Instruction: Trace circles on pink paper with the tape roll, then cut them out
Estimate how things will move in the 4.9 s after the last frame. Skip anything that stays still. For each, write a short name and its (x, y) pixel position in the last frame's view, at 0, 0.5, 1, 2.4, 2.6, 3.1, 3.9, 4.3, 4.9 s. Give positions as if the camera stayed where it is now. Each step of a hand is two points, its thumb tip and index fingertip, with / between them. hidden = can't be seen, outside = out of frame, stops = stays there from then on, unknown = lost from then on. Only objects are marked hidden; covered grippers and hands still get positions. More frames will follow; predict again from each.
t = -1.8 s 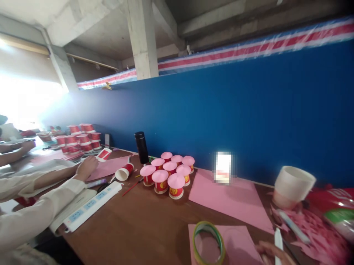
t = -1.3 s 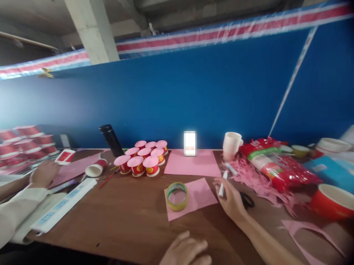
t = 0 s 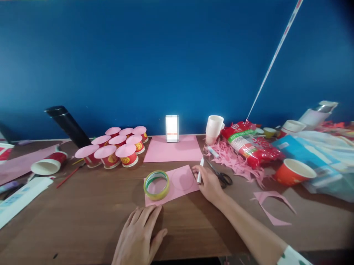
left hand: (161, 228)/(162, 206) (163, 229)/(163, 202) (161, 226)/(159, 204) (158, 193)/(140, 173) (158, 193)/(139, 173) (143, 219)/(139, 201) unknown
right hand: (197, 174)/(192, 170) (196, 177)/(187, 168) (199, 182)/(188, 170) (196, 178)/(188, 170) (196, 178)/(188, 171) (198, 182)/(189, 171) stops

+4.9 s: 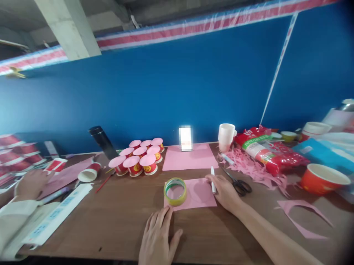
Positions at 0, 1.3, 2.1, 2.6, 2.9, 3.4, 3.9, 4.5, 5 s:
small pink paper with traced circle: (190, 194) (190, 194) (190, 194) (190, 194) (190, 194) (189, 201) stops
white pen: (213, 180) (214, 180) (214, 182) (211, 181) (213, 183) (215, 194) (209, 184) (206, 174) (218, 193)
left hand: (176, 231)/(173, 208) (181, 235)/(173, 208) (182, 228)/(173, 209) (175, 227)/(173, 208) (176, 228)/(172, 204) (167, 211)/(166, 194) (175, 195)/(166, 174) (168, 190)/(166, 172) (166, 228)/(169, 210)
right hand: (216, 188)/(206, 180) (217, 191)/(207, 180) (218, 191)/(206, 179) (218, 189)/(205, 180) (218, 190)/(208, 184) (222, 204)/(208, 194) (209, 190)/(200, 180) (203, 174)/(200, 172) (225, 204)/(207, 190)

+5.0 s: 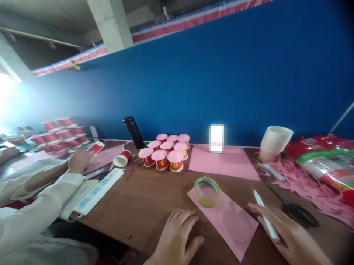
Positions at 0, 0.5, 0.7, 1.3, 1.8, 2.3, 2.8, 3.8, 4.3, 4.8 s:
yellow-green tape roll: (207, 191) (207, 191) (207, 191) (207, 191) (207, 191) (220, 201) (218, 200) (218, 207) (222, 210) (222, 210)
small pink paper with traced circle: (225, 216) (225, 216) (225, 216) (225, 216) (224, 211) (234, 205) (231, 204) (223, 204) stops
white pen: (265, 215) (271, 228) (272, 229) (272, 235) (267, 224) (278, 203) (259, 240) (260, 228) (268, 214) (260, 187)
left hand: (200, 240)/(202, 219) (206, 239)/(206, 215) (204, 234)/(206, 212) (209, 233)/(209, 212) (215, 240)/(214, 216) outside/(253, 237) (196, 191)/(205, 183) (196, 214)/(204, 202) (218, 226)/(211, 189) (223, 224)/(222, 189)
right hand: (275, 231)/(249, 207) (278, 244)/(254, 219) (281, 242)/(257, 221) outside/(256, 227) (286, 242)/(255, 217) (290, 221)/(264, 198) (271, 257)/(253, 246) (271, 245)/(252, 231) (279, 234)/(255, 209) (254, 187)/(250, 190)

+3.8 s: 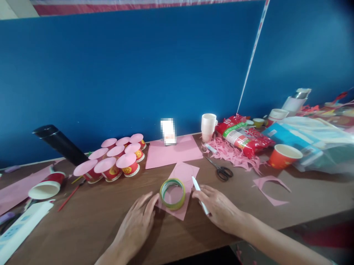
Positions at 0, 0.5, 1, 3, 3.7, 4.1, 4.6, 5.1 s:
white pen: (200, 196) (203, 182) (195, 164) (186, 166) (184, 169) (185, 169) (196, 180) (201, 201)
left hand: (152, 210)/(159, 196) (168, 211)/(160, 181) (174, 206)/(172, 176) unknown
right hand: (208, 204)/(195, 201) (210, 193)/(194, 183) (191, 165)/(190, 169) (184, 167)/(183, 168) (183, 170)/(181, 170) (184, 170)/(184, 172) (193, 181)/(193, 182) (200, 202)/(200, 203)

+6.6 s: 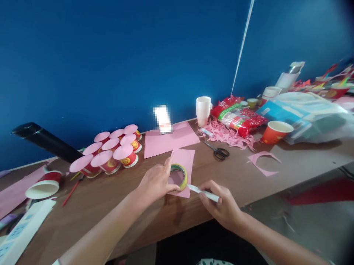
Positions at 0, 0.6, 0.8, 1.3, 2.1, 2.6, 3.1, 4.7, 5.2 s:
yellow-green tape roll: (177, 177) (177, 177) (176, 178) (175, 178) (175, 178) (172, 184) (183, 189) (186, 178) (188, 177)
small pink paper with traced circle: (180, 172) (180, 172) (180, 172) (180, 172) (177, 172) (170, 178) (177, 186) (176, 180) (176, 180)
white pen: (204, 193) (200, 208) (204, 205) (214, 197) (211, 197) (211, 196) (215, 192) (233, 193) (231, 201)
left hand: (178, 188)/(173, 160) (178, 188)/(174, 162) (179, 183)/(174, 155) (162, 160)/(170, 154) (161, 166)/(168, 160) (148, 187)/(154, 175) (161, 206)/(162, 190) (189, 207)/(191, 198) (188, 188)/(197, 161)
right hand: (202, 194)/(201, 194) (200, 221)/(196, 221) (203, 217)/(198, 218) (214, 205)/(205, 206) (214, 207)/(203, 206) (213, 206)/(204, 205) (214, 203)/(206, 201) (230, 206)/(220, 198) (228, 212)/(216, 204)

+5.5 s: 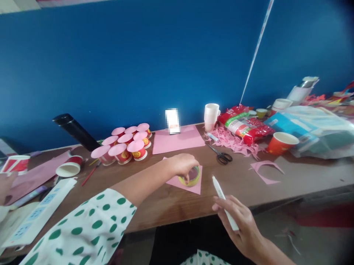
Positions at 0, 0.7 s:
white pen: (225, 202) (175, 194)
right hand: (222, 213)/(213, 202) (175, 195)/(174, 192)

